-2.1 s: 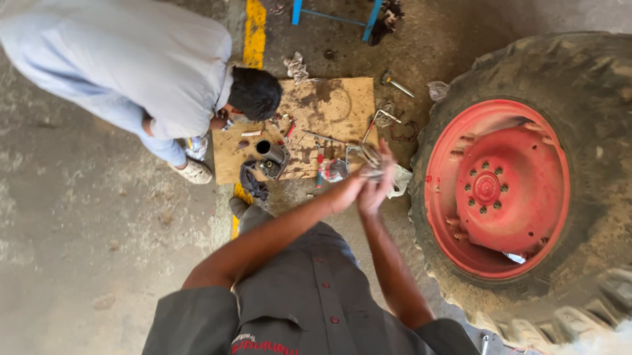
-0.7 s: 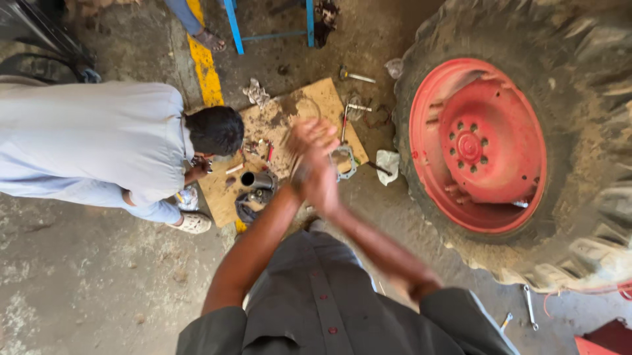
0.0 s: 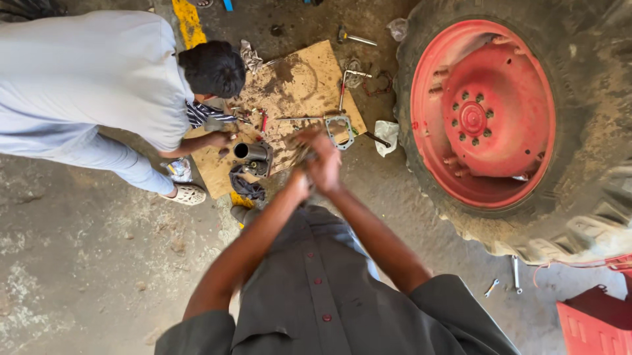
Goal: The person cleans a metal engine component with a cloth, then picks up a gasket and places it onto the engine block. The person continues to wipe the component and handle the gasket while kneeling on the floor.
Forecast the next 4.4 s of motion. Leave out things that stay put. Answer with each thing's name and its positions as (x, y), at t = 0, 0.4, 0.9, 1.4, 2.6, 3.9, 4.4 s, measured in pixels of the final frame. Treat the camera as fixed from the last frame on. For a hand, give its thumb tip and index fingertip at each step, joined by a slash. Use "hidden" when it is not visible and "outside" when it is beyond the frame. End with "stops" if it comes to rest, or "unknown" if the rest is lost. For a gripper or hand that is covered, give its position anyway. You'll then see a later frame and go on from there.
brown and cream striped cloth: (307, 160) (325, 177) (220, 211) (236, 219) (231, 170) hidden (235, 182)
gray gasket with red lines: (339, 131) (339, 131) (339, 131) (339, 131) (282, 128) (243, 156) (252, 160)
left hand: (317, 138)/(324, 145) (317, 177)/(313, 158) (211, 192)/(215, 193) (235, 200)/(237, 194) (224, 161)/(225, 158) (244, 165)/(243, 165) (239, 166)/(240, 159)
right hand: (313, 141)/(290, 125) (329, 144)/(311, 151) (273, 215)/(274, 211) (323, 172)/(326, 170) (294, 121)/(289, 118) (262, 149)/(261, 148) (268, 153)/(268, 152)

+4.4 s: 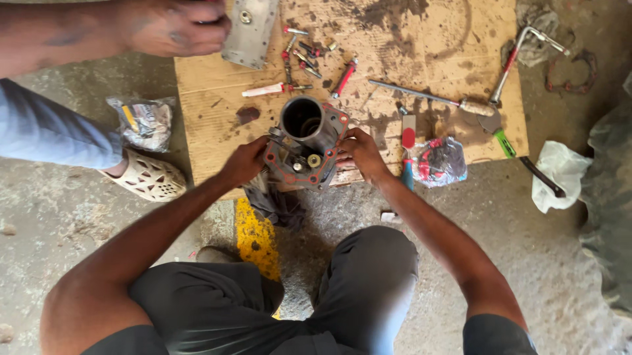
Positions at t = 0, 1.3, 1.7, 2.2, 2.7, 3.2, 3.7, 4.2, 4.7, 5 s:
brown and cream striped cloth: (259, 182) (259, 182) (259, 182) (259, 182) (259, 182) (259, 182) (259, 182) (259, 182) (259, 182) (247, 172)
gray gasket with red lines: (307, 148) (312, 153) (311, 151) (313, 152) (315, 153) (305, 135) (313, 107) (349, 126) (307, 118) (306, 119)
left hand: (273, 151)/(279, 138) (279, 158)/(271, 162) (279, 166)/(277, 167) (285, 168)/(281, 166) (282, 166)/(279, 167) (255, 145)/(259, 151) (252, 136)/(261, 138) (315, 156)/(312, 155) (264, 166)/(276, 165) (258, 145)/(268, 146)
right hand: (339, 141)/(338, 140) (332, 167)/(334, 161) (332, 169)/(330, 172) (322, 174)/(323, 179) (327, 174)/(326, 177) (324, 164)/(321, 162) (363, 131)/(368, 93) (358, 111)/(360, 108) (363, 97)/(358, 84) (353, 107)/(348, 102)

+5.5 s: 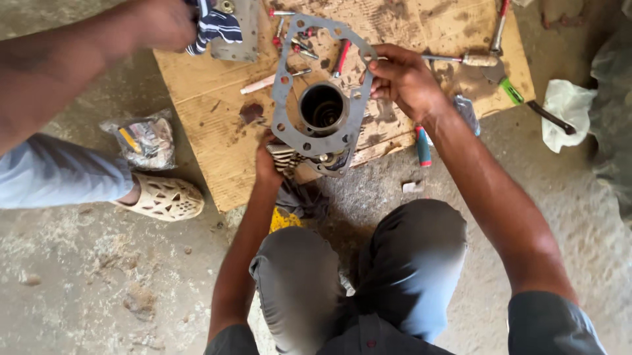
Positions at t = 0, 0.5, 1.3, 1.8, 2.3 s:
brown and cream striped cloth: (283, 158) (288, 167) (298, 187) stops
gray gasket with red lines: (322, 87) (312, 94) (327, 135) stops
left hand: (276, 126)/(286, 124) (319, 153)/(320, 143) (302, 157)/(300, 145) (299, 161)/(291, 146) (296, 164)/(291, 154)
right hand: (372, 65)/(364, 57) (366, 62)/(354, 50) (356, 109)/(363, 85) (279, 126)/(268, 102) (269, 140)/(258, 119)

